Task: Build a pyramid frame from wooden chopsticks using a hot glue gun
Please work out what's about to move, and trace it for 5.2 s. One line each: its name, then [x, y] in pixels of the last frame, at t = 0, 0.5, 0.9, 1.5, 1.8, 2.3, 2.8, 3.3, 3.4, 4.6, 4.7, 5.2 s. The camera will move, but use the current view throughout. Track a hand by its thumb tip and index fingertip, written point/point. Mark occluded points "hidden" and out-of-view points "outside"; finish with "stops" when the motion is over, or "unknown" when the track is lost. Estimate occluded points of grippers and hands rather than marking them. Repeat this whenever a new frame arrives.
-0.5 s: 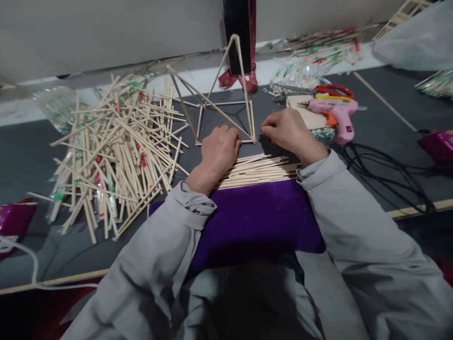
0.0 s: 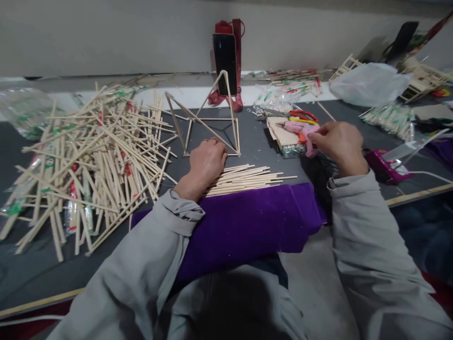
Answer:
pink hot glue gun: [306, 132] [321, 120] [313, 111] [290, 127] [284, 130] [274, 146] [268, 148] stops
right hand: [309, 135]/[314, 140] [318, 132]/[320, 135] [313, 122]/[309, 126] [293, 154]/[286, 138] [287, 152]/[282, 139] [267, 149]/[271, 153] [262, 153]/[269, 161] [263, 153]/[270, 159] [263, 153]/[270, 159] [261, 153]/[270, 156] stops

